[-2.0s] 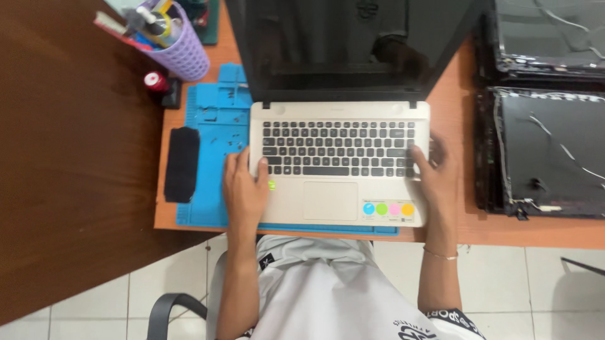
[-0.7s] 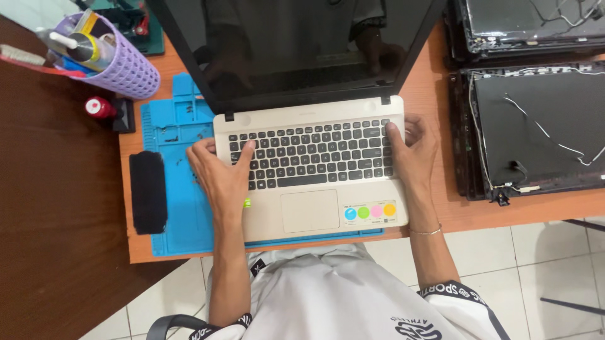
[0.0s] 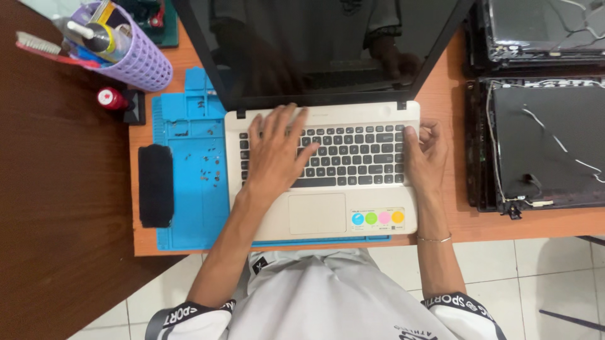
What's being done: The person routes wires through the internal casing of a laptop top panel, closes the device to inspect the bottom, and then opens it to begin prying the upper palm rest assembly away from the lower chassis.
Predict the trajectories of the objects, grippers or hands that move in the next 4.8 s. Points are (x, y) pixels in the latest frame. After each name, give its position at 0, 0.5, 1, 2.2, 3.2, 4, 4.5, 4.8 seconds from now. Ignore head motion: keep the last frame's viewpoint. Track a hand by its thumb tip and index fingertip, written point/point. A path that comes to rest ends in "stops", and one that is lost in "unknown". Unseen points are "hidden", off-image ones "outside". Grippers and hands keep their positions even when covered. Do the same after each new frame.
open champagne laptop with black screen: (322, 117) (322, 113) (320, 114) (323, 118) (317, 108) (314, 108) (314, 109) (319, 110)
left hand: (318, 144)/(301, 108) (377, 130)/(351, 107) (370, 127)/(347, 104) (303, 125)/(287, 105) (366, 232)/(377, 187) (367, 234)/(377, 188) (368, 234)/(377, 188) (359, 211)/(359, 171)
right hand: (406, 127)/(411, 124) (408, 129)/(409, 127) (407, 128)/(408, 126) (409, 128)/(412, 125) (387, 150)/(404, 150) (394, 137)/(389, 151) (394, 137)/(388, 134) (399, 131)/(391, 128)

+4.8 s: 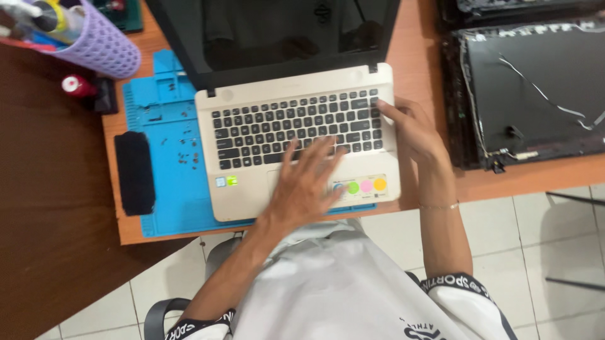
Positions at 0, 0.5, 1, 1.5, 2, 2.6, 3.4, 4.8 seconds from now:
left hand: (345, 190)/(341, 149) (256, 104)/(229, 87) (266, 102)/(232, 96) (268, 101)/(231, 100) (207, 113)/(207, 96) (227, 119)/(198, 104) (237, 119)/(198, 103) (241, 124)/(200, 104)
right hand: (380, 103)/(373, 102) (381, 101)/(380, 99) (380, 104)/(370, 104) (381, 105)/(372, 108) (388, 99)/(376, 105) (389, 94)/(375, 100) (391, 96)/(377, 98) (241, 108)/(247, 93)

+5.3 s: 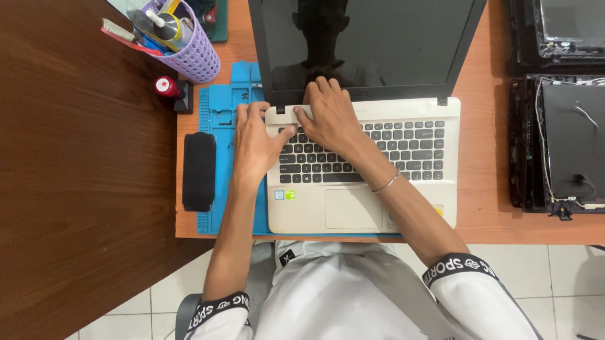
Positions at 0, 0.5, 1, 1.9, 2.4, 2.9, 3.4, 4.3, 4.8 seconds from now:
left hand: (295, 131)/(266, 107) (299, 134)/(267, 111) (300, 134)/(266, 112) (301, 144)/(269, 113) (302, 145)/(269, 115) (300, 140)/(268, 112) (288, 125)/(263, 115) (283, 129)/(266, 132) (283, 128)/(266, 131)

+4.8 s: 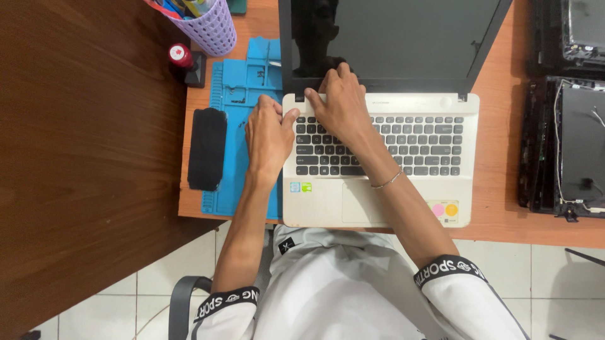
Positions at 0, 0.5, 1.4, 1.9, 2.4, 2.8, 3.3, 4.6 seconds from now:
open champagne laptop with black screen: (381, 106) (382, 109) (383, 104) (393, 104) (397, 105) (393, 104) (384, 99) (389, 102)
thin metal pry tool: (275, 63) (275, 63) (275, 63) (275, 63) (284, 65) (236, 74) (219, 97) (229, 112)
left hand: (297, 110)/(279, 112) (297, 111)/(280, 111) (278, 80)/(277, 82) (281, 76)/(281, 59) (274, 66)/(274, 64) (216, 74)/(216, 72) (196, 84)/(200, 83) (228, 103)/(241, 107)
right hand: (308, 92)/(324, 93) (309, 98)/(326, 98) (312, 103)/(328, 91) (317, 101)/(327, 81) (316, 98)/(323, 78) (300, 99)/(297, 77) (284, 107)/(285, 104) (306, 117)/(304, 95)

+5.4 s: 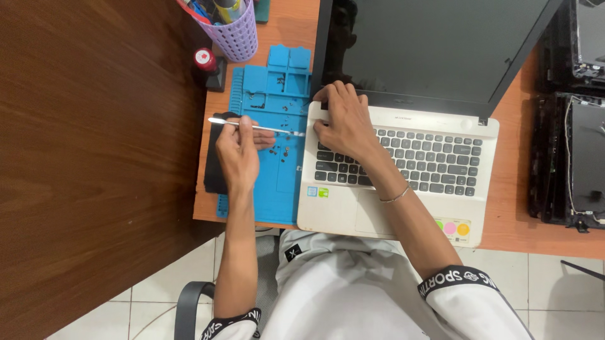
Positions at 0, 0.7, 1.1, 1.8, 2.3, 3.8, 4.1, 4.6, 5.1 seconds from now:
thin metal pry tool: (257, 127) (255, 134) (257, 129) (261, 144) (265, 142) (264, 128) (268, 129) (262, 147) (262, 145)
left hand: (245, 116)/(257, 124) (245, 122)/(258, 131) (253, 115)/(263, 125) (254, 136)/(267, 142) (258, 132)/(269, 140) (264, 122)/(271, 127) (273, 124)/(280, 130) (253, 138)/(265, 144) (258, 138)/(267, 143)
right hand: (321, 124)/(320, 103) (314, 122)/(317, 104) (306, 128)/(318, 104) (314, 123)/(322, 102) (316, 125)/(323, 106) (315, 128)/(315, 110) (312, 129)/(317, 109) (312, 130)/(319, 109) (317, 129)/(317, 112)

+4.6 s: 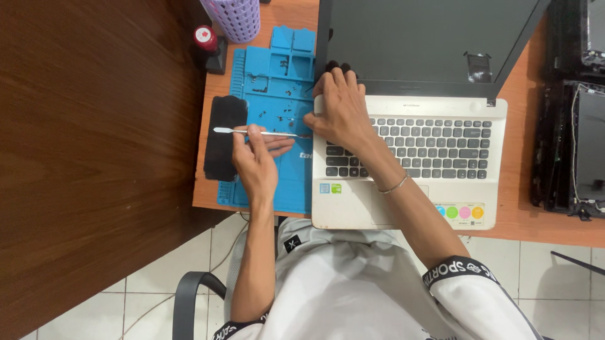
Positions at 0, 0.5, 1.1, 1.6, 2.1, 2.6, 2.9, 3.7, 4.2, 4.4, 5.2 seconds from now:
thin metal pry tool: (263, 133) (264, 131) (272, 129) (273, 129) (267, 134) (265, 135) (261, 135) (270, 131) (263, 139) (260, 125) (300, 126)
left hand: (253, 125)/(264, 131) (257, 124)/(266, 130) (267, 122)/(276, 127) (269, 123)/(277, 129) (259, 127)/(270, 132) (254, 130)/(265, 134) (248, 130)/(259, 132) (273, 127)/(278, 128) (255, 128)/(266, 137) (250, 112)/(266, 125) (284, 89)/(297, 104)
right hand: (313, 117)/(320, 95) (318, 116)/(319, 99) (315, 120)/(321, 96) (314, 117)/(321, 96) (324, 115)/(320, 98) (324, 119)/(319, 99) (325, 120)/(318, 101) (317, 118)/(314, 98) (324, 110)/(321, 89) (321, 107)/(325, 87) (467, 96)/(508, 72)

